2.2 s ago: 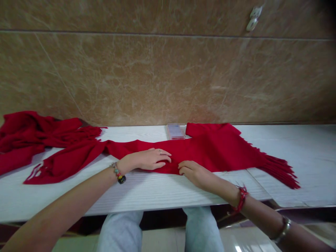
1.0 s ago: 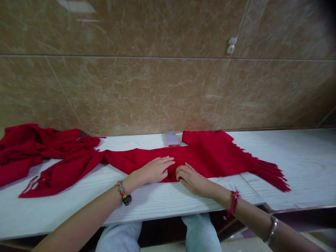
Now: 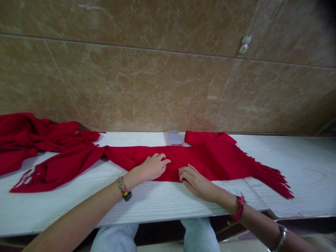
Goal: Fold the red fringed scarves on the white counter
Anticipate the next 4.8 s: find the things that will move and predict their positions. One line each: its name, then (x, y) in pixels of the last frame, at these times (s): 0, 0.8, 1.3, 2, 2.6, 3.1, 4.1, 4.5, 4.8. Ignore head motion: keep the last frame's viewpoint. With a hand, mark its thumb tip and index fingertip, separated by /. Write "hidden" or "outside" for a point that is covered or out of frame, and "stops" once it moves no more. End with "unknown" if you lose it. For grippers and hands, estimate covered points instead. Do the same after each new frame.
left hand: (165, 164)/(168, 161) (160, 161)/(160, 151) (170, 172)/(163, 156) (170, 174)/(160, 154) (168, 179)/(169, 161) (157, 174)/(171, 174) (164, 171)/(170, 173) (165, 173)/(168, 177) (165, 173)/(168, 177)
right hand: (185, 181)/(180, 184) (185, 182)/(180, 184) (187, 171)/(181, 165) (170, 169)/(166, 157) (185, 171)/(178, 163) (185, 166)/(180, 166) (181, 179)/(179, 172) (184, 176)/(184, 180) (183, 177)/(183, 180)

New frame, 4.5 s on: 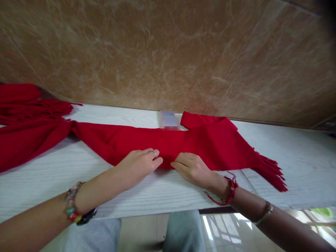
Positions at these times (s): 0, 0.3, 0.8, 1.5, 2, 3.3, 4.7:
long red fringed scarf: (167, 144) (167, 145) (166, 146) (166, 147) (166, 144) (157, 145) (157, 145)
left hand: (152, 160)/(156, 164) (152, 160)/(155, 164) (149, 167)/(156, 171) (149, 171)/(158, 176) (152, 161)/(155, 164) (154, 192)/(161, 176) (157, 187)/(160, 165)
right hand: (174, 166)/(174, 169) (174, 167)/(173, 169) (173, 170)/(172, 172) (178, 175)/(173, 176) (173, 167)/(170, 169) (171, 159)/(159, 161) (168, 157)/(160, 157)

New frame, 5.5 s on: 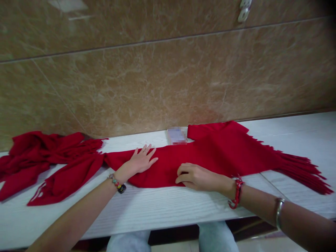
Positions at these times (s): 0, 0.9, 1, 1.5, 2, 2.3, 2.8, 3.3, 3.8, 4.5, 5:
long red fringed scarf: (172, 162) (170, 163) (168, 161) (163, 159) (162, 160) (162, 160) (162, 161) (162, 160) (159, 160) (156, 168) (161, 167)
left hand: (159, 160)/(160, 150) (157, 188)/(166, 172) (157, 189)/(166, 172) (142, 182)/(150, 180) (147, 178)/(147, 182) (147, 182)/(152, 186) (146, 187)/(155, 191) (155, 202)/(157, 192) (153, 206)/(158, 191) (152, 207)/(156, 193) (152, 197)/(156, 193)
right hand: (181, 182)/(176, 185) (179, 181)/(175, 183) (174, 184)/(170, 185) (164, 183)/(162, 183) (160, 181)/(162, 185) (158, 185)/(162, 189) (163, 191)/(158, 196) (164, 180)/(158, 184) (159, 174)/(149, 171) (152, 161)/(148, 151) (156, 167)/(152, 155)

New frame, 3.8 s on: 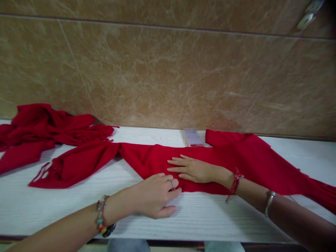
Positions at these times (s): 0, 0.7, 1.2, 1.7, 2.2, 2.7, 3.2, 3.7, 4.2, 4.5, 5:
long red fringed scarf: (181, 160) (179, 169) (186, 168) (188, 169) (190, 162) (190, 163) (189, 162) (190, 162) (190, 163) (188, 162) (187, 160)
left hand: (176, 211)/(179, 194) (175, 211)/(177, 196) (174, 200)/(178, 196) (176, 196)/(182, 194) (178, 188)/(184, 188) (177, 192)/(181, 191) (178, 188)/(179, 185) (181, 187)/(177, 190) (174, 181)/(175, 179) (150, 173)/(153, 170) (149, 172)/(151, 173)
right hand: (180, 175)/(168, 169) (171, 160)/(165, 148) (175, 167)/(170, 153) (184, 168)/(175, 153) (193, 190)/(180, 175) (196, 195)/(187, 192) (194, 188)/(191, 188) (195, 191)/(192, 194) (200, 198)/(189, 197) (199, 198)/(190, 199) (175, 181)/(168, 174)

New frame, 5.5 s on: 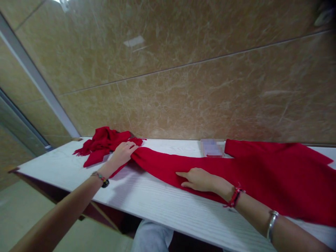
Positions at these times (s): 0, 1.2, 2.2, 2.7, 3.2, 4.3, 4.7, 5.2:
long red fringed scarf: (197, 168) (193, 171) (192, 169) (193, 167) (190, 169) (187, 171) (186, 171) (184, 175)
left hand: (131, 151)/(138, 149) (122, 172)/(130, 170) (135, 183)/(144, 177) (137, 167)/(146, 165) (140, 168)/(144, 165) (127, 171)/(131, 168) (124, 175)/(128, 165) (120, 165)/(129, 162)
right hand: (182, 184)/(176, 173) (182, 184)/(176, 175) (183, 191)/(174, 177) (182, 180)/(169, 173) (162, 177)/(158, 168) (150, 169)/(149, 171) (149, 169)/(149, 172) (133, 173)/(131, 163)

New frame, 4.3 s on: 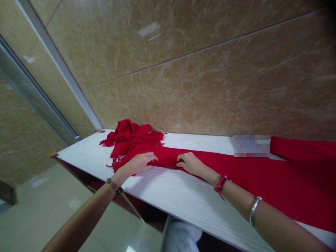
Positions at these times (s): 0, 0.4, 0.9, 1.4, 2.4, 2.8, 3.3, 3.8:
long red fringed scarf: (223, 170) (222, 170) (219, 174) (220, 174) (222, 173) (221, 174) (218, 174) (214, 174)
left hand: (153, 164)/(156, 161) (150, 168)/(153, 158) (146, 158)/(154, 155) (134, 155)/(140, 151) (119, 144)/(127, 136) (129, 157)/(136, 151) (133, 144)/(138, 144) (125, 142)/(132, 139)
right hand: (177, 164)/(177, 166) (176, 164)/(176, 168) (160, 167)/(157, 157) (159, 158)/(160, 162) (160, 156)/(162, 159) (161, 156)/(161, 158) (151, 159)/(151, 148) (150, 146)/(148, 149)

